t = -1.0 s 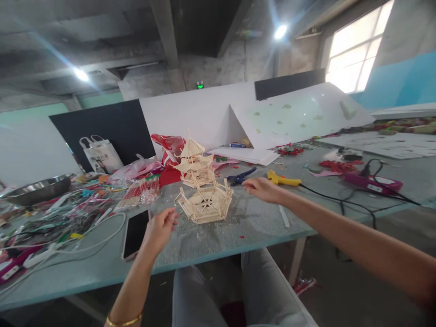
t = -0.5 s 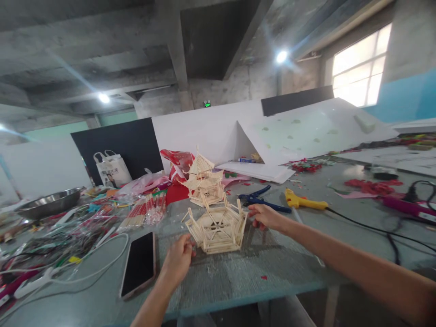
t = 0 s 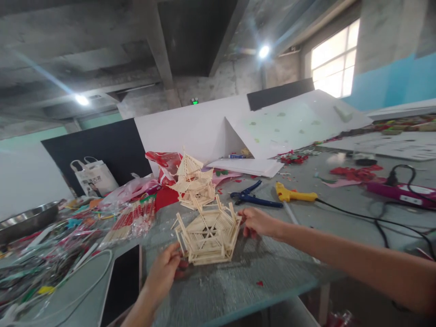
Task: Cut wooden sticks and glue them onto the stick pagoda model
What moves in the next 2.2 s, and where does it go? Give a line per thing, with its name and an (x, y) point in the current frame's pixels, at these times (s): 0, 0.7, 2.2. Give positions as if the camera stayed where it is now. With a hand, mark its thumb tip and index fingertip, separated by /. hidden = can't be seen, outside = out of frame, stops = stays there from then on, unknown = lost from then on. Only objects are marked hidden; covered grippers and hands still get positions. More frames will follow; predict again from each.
left hand: (183, 254)/(184, 244) (184, 234)/(185, 235) (173, 256)/(173, 248)
right hand: (248, 229)/(235, 226) (255, 264)/(239, 257) (260, 257)/(243, 246)

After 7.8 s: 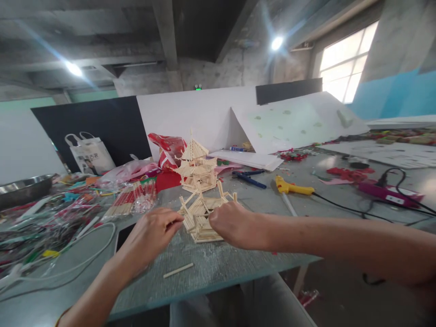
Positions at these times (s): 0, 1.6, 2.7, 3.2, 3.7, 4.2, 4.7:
short wooden stick: (206, 210) (211, 209) (215, 213) hidden hidden hidden hidden
left hand: (181, 222)/(183, 225) (209, 217)/(203, 225) (208, 219)/(208, 223) stops

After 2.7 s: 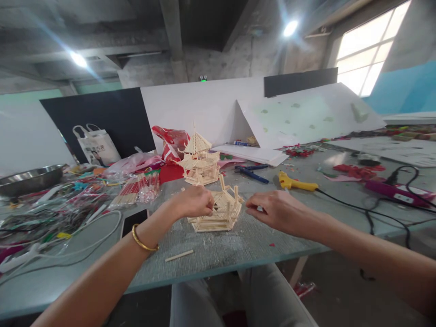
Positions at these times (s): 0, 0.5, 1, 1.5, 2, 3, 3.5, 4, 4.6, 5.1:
short wooden stick: (215, 204) hidden hidden hidden hidden (226, 215) (226, 209) (220, 177) hidden hidden
left hand: (209, 210)/(208, 213) (210, 213)/(208, 216) (210, 211)/(209, 214) (209, 211)/(209, 213) (210, 211)/(208, 214) (212, 213)/(209, 218) (212, 211)/(210, 215) (206, 181)/(203, 189) (208, 201)/(211, 208) (203, 190)/(202, 197)
right hand: (250, 207)/(249, 212) (251, 207)/(251, 213) (250, 209)/(248, 211) (253, 205)/(252, 207) (262, 195)/(262, 198) (259, 200)/(259, 202) (256, 197)/(257, 199) (260, 178)/(261, 177) (244, 178)/(243, 173) (251, 176)/(246, 174)

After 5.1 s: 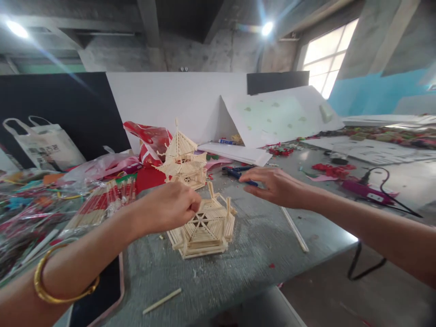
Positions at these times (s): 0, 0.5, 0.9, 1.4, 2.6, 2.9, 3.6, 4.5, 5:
short wooden stick: hidden hidden hidden hidden hidden hidden (213, 195) (212, 206) hidden
left hand: (191, 211)/(190, 221) (189, 221)/(188, 231) (188, 223)/(189, 233) (187, 221)/(189, 231) (189, 227)/(194, 231) (195, 229)/(198, 237) (217, 218)/(213, 222) (208, 220)/(206, 227) (207, 223)/(208, 231)
right hand: (246, 187)/(239, 184) (245, 211)/(237, 202) (237, 211)/(230, 204) (235, 215)/(226, 208) (207, 231)/(211, 230) (211, 230)/(215, 228) (280, 208)/(274, 211) unknown

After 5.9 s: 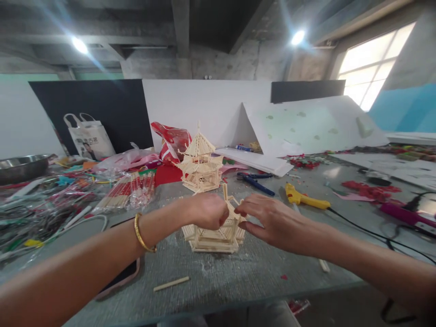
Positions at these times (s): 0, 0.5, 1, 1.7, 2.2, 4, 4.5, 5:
blue-handled cutting pliers: (255, 182) (255, 182) (255, 182) (255, 182) (255, 182) hidden (319, 239) (312, 264)
short wooden stick: hidden hidden hidden hidden (232, 232) (221, 274) (260, 289) (274, 236)
left hand: (215, 222)/(218, 229) (215, 222)/(219, 229) (214, 224)/(219, 230) (216, 228)/(224, 227) (224, 227)/(225, 233) (230, 253)/(224, 263) (269, 261)/(266, 276) (276, 243)/(276, 251)

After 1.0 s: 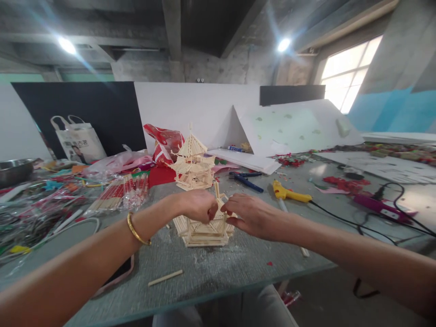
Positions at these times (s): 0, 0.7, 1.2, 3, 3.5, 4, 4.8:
blue-handled cutting pliers: (245, 180) (245, 180) (245, 180) hidden (298, 227) (292, 248) (286, 244)
short wooden stick: hidden hidden (222, 225) (211, 260) (244, 269) (258, 226) (260, 223)
left hand: (205, 219)/(210, 224) (207, 222)/(215, 221) (215, 220)/(215, 226) (218, 241)/(214, 250) (252, 244)/(250, 258) (260, 231)/(261, 238) (257, 228)/(259, 231)

